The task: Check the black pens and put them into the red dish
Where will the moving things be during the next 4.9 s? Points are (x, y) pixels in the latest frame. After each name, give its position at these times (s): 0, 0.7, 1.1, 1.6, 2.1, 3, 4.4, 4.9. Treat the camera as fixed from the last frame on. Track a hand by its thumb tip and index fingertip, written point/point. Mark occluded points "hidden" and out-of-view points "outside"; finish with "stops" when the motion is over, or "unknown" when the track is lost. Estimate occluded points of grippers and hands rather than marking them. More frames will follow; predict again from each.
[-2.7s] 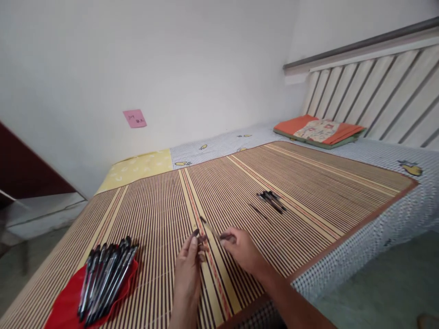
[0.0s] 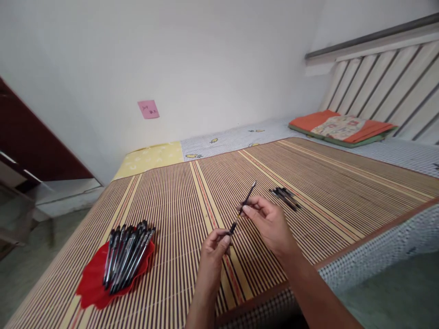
black pen: (229, 237) (229, 236) (222, 239) (228, 242) (218, 231) (225, 241) (225, 238) (224, 237)
thin black pen refill: (247, 198) (238, 209) hidden hidden hidden hidden hidden hidden
left hand: (229, 236)/(231, 235) (228, 235)/(229, 234) (223, 232)/(226, 232) (228, 235)/(232, 238) (221, 232)/(222, 232) (230, 239)/(230, 243) (228, 236)/(229, 245) (227, 236)/(227, 243)
right hand: (243, 206)/(242, 206) (236, 219)/(234, 220) (238, 213)/(230, 208) (234, 218)/(230, 217) (225, 224)/(215, 214) (228, 221)/(229, 222) (267, 198)/(265, 196) (268, 200)/(266, 198)

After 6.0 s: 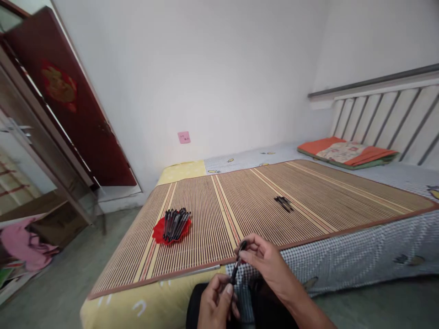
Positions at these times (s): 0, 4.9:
left hand: (233, 282)/(235, 287) (228, 250)/(225, 252)
right hand: (239, 250)/(241, 247) (279, 209)/(279, 210)

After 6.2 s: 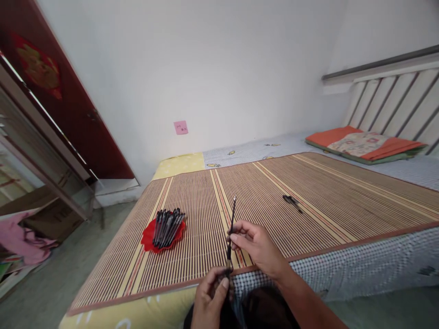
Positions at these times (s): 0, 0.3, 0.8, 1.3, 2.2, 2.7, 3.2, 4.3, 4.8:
black pen: (229, 267) (226, 265) (220, 255) (215, 243) (223, 246) (226, 249) (226, 252) (221, 259) (220, 260)
thin black pen refill: (233, 218) (231, 216) (223, 214) (215, 221) hidden hidden hidden hidden hidden
left hand: (228, 276)/(229, 270) (225, 274)/(229, 268) (218, 259)/(219, 251) (215, 244)/(214, 238) (222, 252)/(224, 250) (225, 256)/(225, 255) (224, 257)/(223, 255) (224, 260)/(220, 252) unknown
right hand: (229, 235)/(230, 236) (228, 235)/(228, 237) (222, 232)/(222, 237) (219, 220)/(210, 214) (226, 225)/(219, 225) (225, 229)/(224, 229) (222, 229)/(225, 230) (244, 220)/(240, 218) (276, 205)/(280, 201)

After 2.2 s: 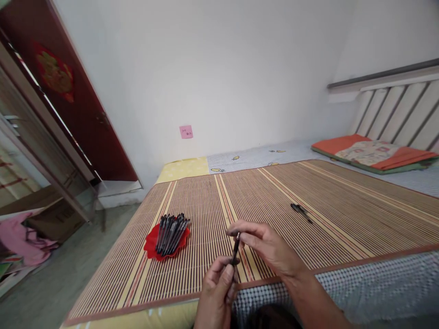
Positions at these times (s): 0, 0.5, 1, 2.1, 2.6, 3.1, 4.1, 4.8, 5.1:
black pen: (234, 258) (237, 261) (236, 264) (229, 271) (227, 271) (225, 271) (230, 283) (247, 287) (246, 295)
black pen cap: hidden hidden hidden hidden hidden hidden (257, 249) (261, 264) (253, 268)
right hand: (238, 235)/(230, 234) (237, 239)/(235, 239) (233, 238)/(235, 240) (253, 229)/(248, 226) (284, 213)/(288, 209) (286, 211)/(286, 210) (257, 253)/(253, 248) (257, 279)/(248, 259) (248, 288)/(238, 269)

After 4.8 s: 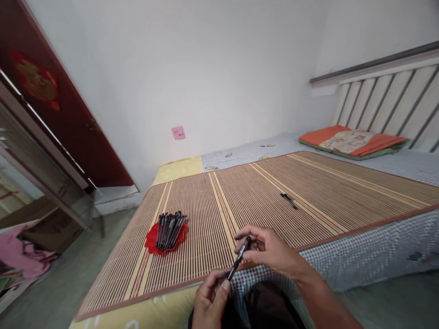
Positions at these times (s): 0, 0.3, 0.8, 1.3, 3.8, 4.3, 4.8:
black pen: (236, 264) (234, 270) (201, 257) (161, 228) hidden hidden hidden
black pen cap: (246, 244) (241, 248) (201, 241) (163, 216) hidden hidden hidden
black pen: (290, 201) (290, 201) (290, 201) (290, 201) (258, 212) (227, 242) (230, 248)
thin black pen refill: hidden hidden hidden hidden (275, 207) (269, 205) (260, 208)
left hand: (231, 281)/(231, 276) (233, 280)/(234, 281) (203, 269)/(202, 268) (162, 231)/(162, 232) (229, 253)/(228, 252) (228, 228)/(231, 233) (231, 238)/(237, 240)
right hand: (243, 256)/(236, 241) (236, 264)/(228, 250) (227, 269)/(224, 268) (226, 280)/(225, 289) (267, 220)/(264, 220) (261, 215)/(258, 214) (267, 213)/(265, 215)

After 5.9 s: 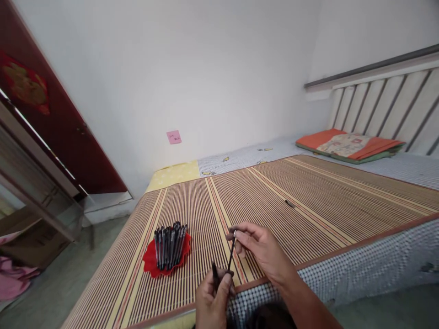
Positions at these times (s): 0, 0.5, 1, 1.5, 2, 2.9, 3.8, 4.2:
black pen: (216, 279) (228, 276) (234, 283) (235, 287) (238, 283) (240, 289) (230, 277) (230, 269)
thin black pen refill: (232, 252) (251, 240) (253, 244) (247, 255) (235, 263) hidden hidden hidden
left hand: (230, 273)/(229, 275) (226, 280)/(224, 265) (238, 282)/(245, 270) (240, 284)/(244, 274) (238, 272)/(247, 287) (241, 273)/(247, 298) (240, 268)/(248, 270) (230, 272)/(232, 264)
right hand: (234, 230)/(229, 230) (265, 217)/(260, 216) (264, 221)/(259, 219) (250, 236)/(244, 237) (235, 258)/(230, 262) (241, 256)/(230, 259) (232, 260)/(236, 266) (230, 256)/(233, 259)

